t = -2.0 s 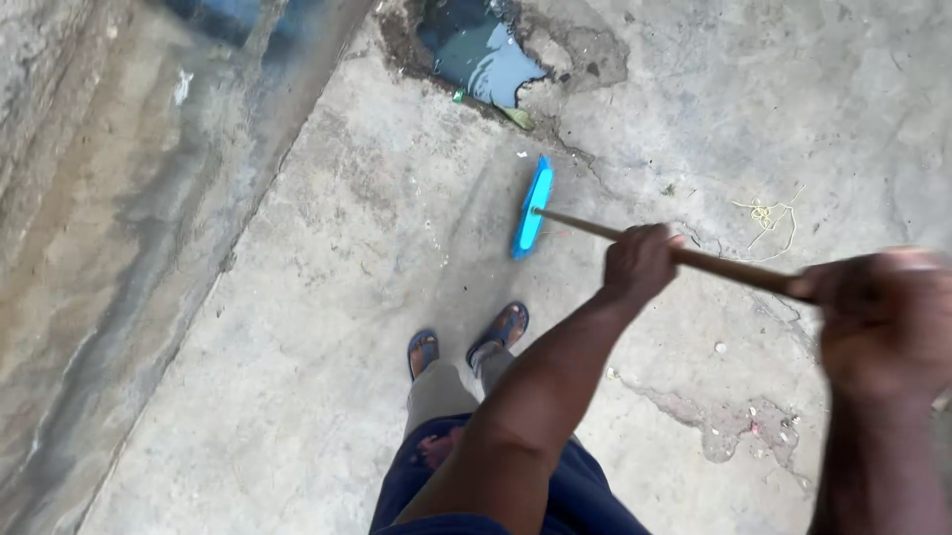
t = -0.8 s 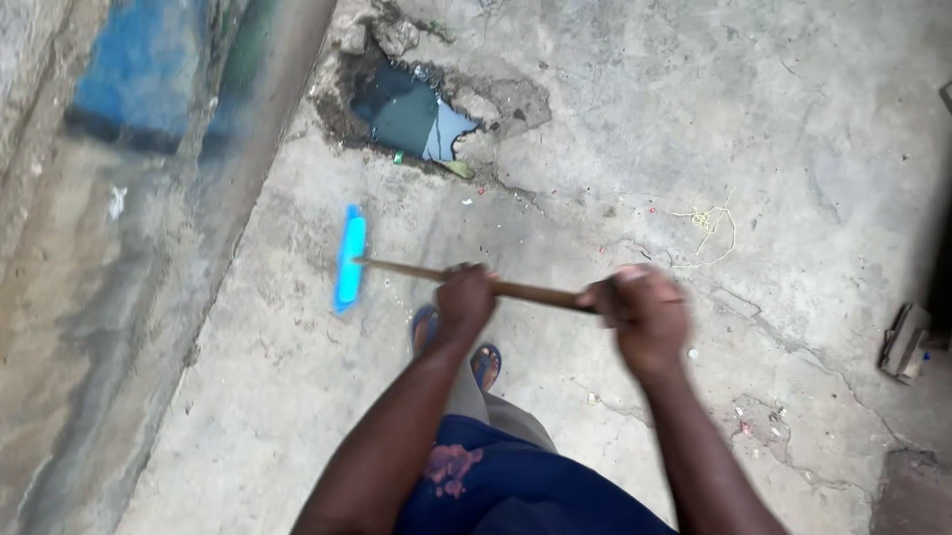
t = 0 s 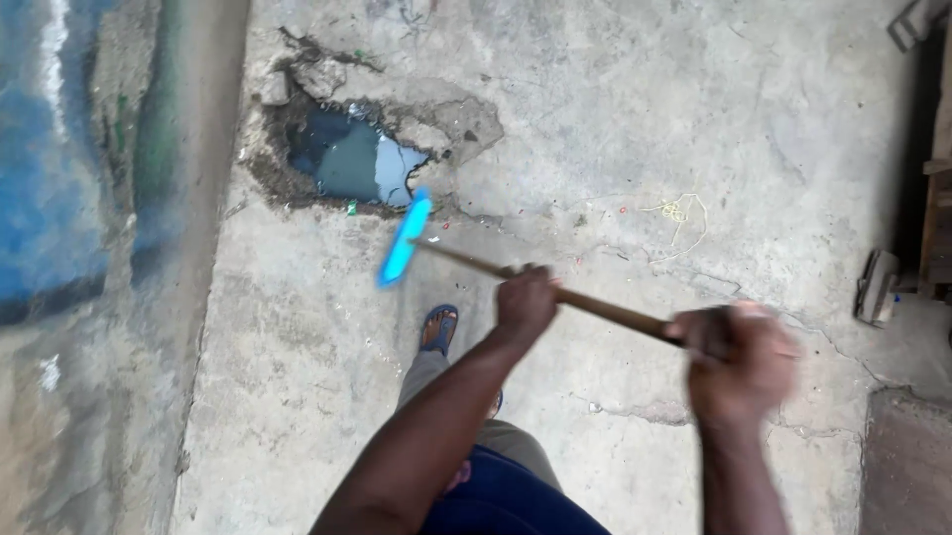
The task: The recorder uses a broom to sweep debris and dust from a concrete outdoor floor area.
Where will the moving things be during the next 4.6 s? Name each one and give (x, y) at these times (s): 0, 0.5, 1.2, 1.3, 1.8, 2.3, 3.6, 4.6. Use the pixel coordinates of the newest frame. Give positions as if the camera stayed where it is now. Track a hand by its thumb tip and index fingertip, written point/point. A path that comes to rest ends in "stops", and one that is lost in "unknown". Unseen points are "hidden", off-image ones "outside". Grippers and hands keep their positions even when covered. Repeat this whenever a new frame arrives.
blue broom with wooden handle: (406, 239) (529, 184) (453, 257) (503, 266) (342, 248) (402, 253) (611, 453) (496, 370)
left hand: (558, 285)/(549, 287) (666, 284)/(665, 279) (586, 338)/(585, 335) (627, 347)/(628, 343) (486, 308)/(480, 307) (541, 322)/(538, 321) (586, 501)/(582, 480) (452, 298)/(439, 289)
right hand: (755, 314)/(737, 361) (906, 392)/(877, 421) (722, 395)/(739, 405) (828, 450)/(826, 456) (627, 330)/(609, 350) (742, 371)/(704, 401) (552, 493)/(588, 478) (459, 307)/(456, 326)

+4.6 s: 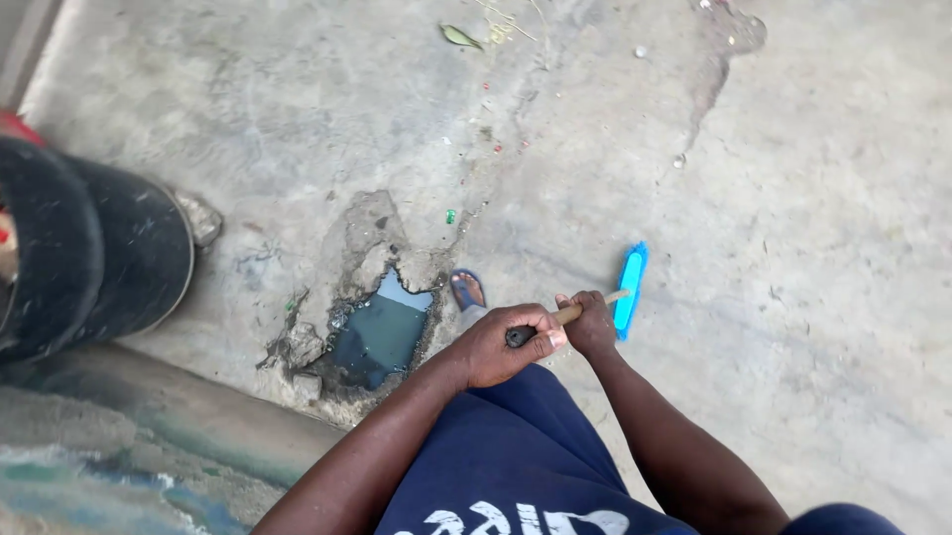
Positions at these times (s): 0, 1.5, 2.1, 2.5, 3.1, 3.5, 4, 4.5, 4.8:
blue broom with wooden handle: (629, 293) (289, 166) (247, 156) (47, 38) (103, 34) (232, 63) outside (496, 88) (591, 109)
left hand: (559, 338)/(546, 342) (39, 120)/(47, 137) outside outside outside outside outside (290, 35)/(290, 41) (467, 84)/(463, 86)
right hand: (554, 297)/(571, 304) (256, 186)/(271, 190) (207, 164)/(221, 176) (50, 68)/(66, 80) (107, 74)/(124, 76) (214, 90)/(231, 107) (180, 23)/(196, 30) (441, 142)/(454, 144) (532, 169)/(547, 169)

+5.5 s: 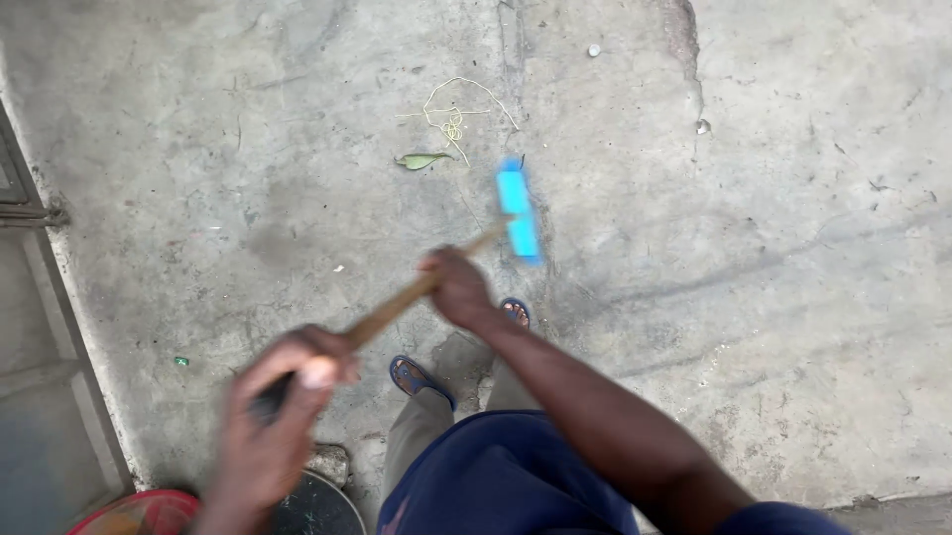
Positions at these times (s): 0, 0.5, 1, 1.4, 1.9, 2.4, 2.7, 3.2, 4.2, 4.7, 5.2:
blue broom with wooden handle: (518, 214) (332, 266) (597, 197) (854, 96) (690, 73) (677, 64) (431, 72) (481, 119) (797, 2) outside outside
green leaf: (421, 160) (421, 160) (421, 160) (421, 160) (421, 160) (421, 160) (388, 166) (285, 152) stops
tangled pale yellow string: (455, 119) (455, 119) (455, 119) (455, 119) (455, 119) (455, 119) (413, 99) (392, 116) stops
small yellow wrapper: hidden hidden hidden hidden (675, 56) (480, 20) (417, 18) (287, 146) stops
left hand: (339, 365)/(344, 383) (332, 385)/(323, 411) (431, 307)/(442, 321) (785, 212)/(771, 216) (577, 98)/(580, 128) (537, 110)/(549, 132) (356, 67)/(365, 120) (382, 180)/(386, 201) outside outside outside
right hand: (428, 280)/(426, 276) (342, 331)/(336, 316) (498, 248)/(506, 239) (735, 181)/(754, 163) (561, 165)/(562, 157) (562, 160)/(575, 156) (374, 164)/(390, 156) (441, 197)/(440, 198) (665, 105)/(668, 99) (625, 12)/outside outside

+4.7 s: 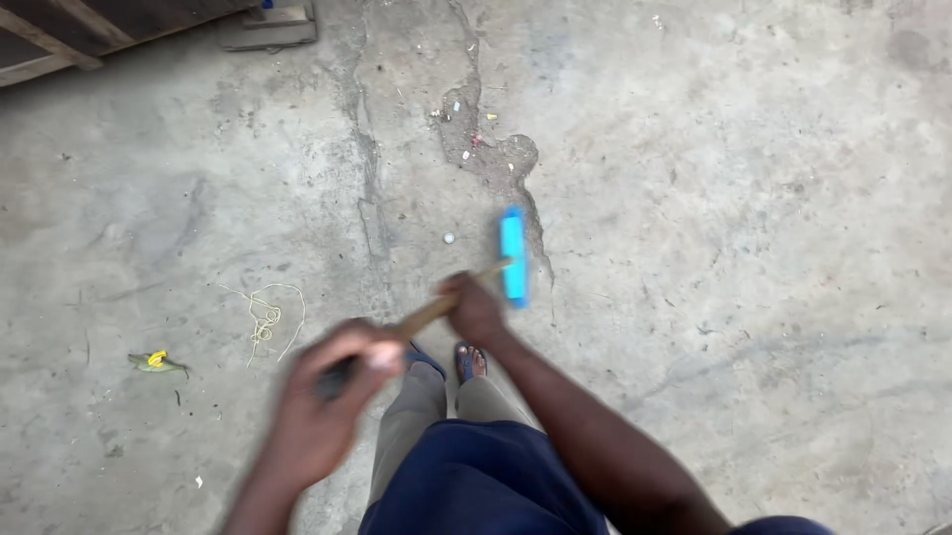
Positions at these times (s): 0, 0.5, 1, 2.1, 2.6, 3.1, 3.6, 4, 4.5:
blue broom with wooden handle: (512, 259) (296, 224) (597, 132) (427, 41) outside outside outside outside outside
left hand: (390, 362)/(391, 371) (214, 358)/(210, 378) (520, 228)/(512, 237) (515, 32)/(496, 73) (506, 18)/(510, 44) outside outside outside outside
right hand: (440, 309)/(440, 296) (274, 303)/(269, 297) (535, 216)/(545, 206) (417, 163)/(414, 155) (515, 113)/(512, 101) (442, 90)/(433, 81) (367, 100)/(367, 94) (440, 116)/(442, 118) (450, 34)/(452, 24)

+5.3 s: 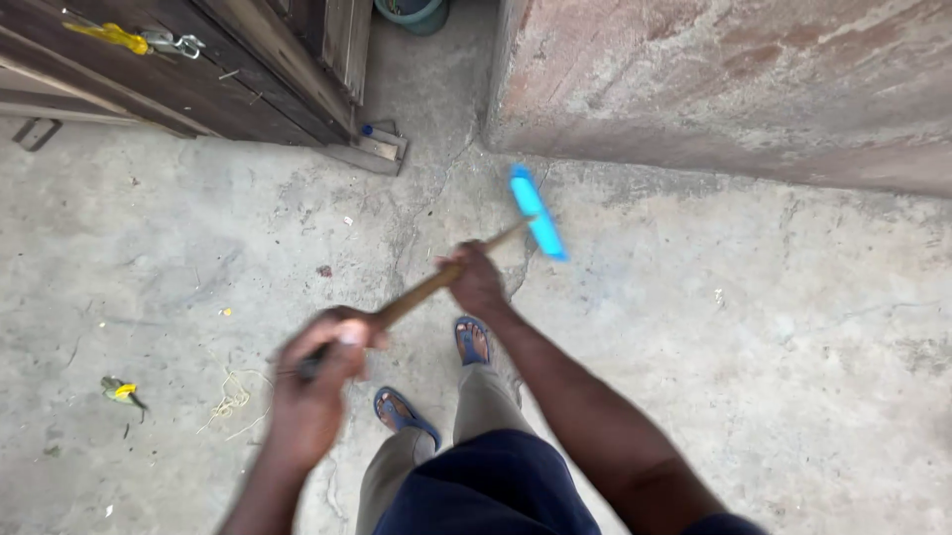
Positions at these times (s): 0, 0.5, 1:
blue broom with wooden handle: (537, 215) (415, 166) (348, 222)
left hand: (363, 334)/(379, 342) (297, 341)/(319, 359) (228, 415)/(249, 439)
right hand: (441, 268)/(449, 273) (377, 261)/(385, 254) (336, 315)/(339, 308)

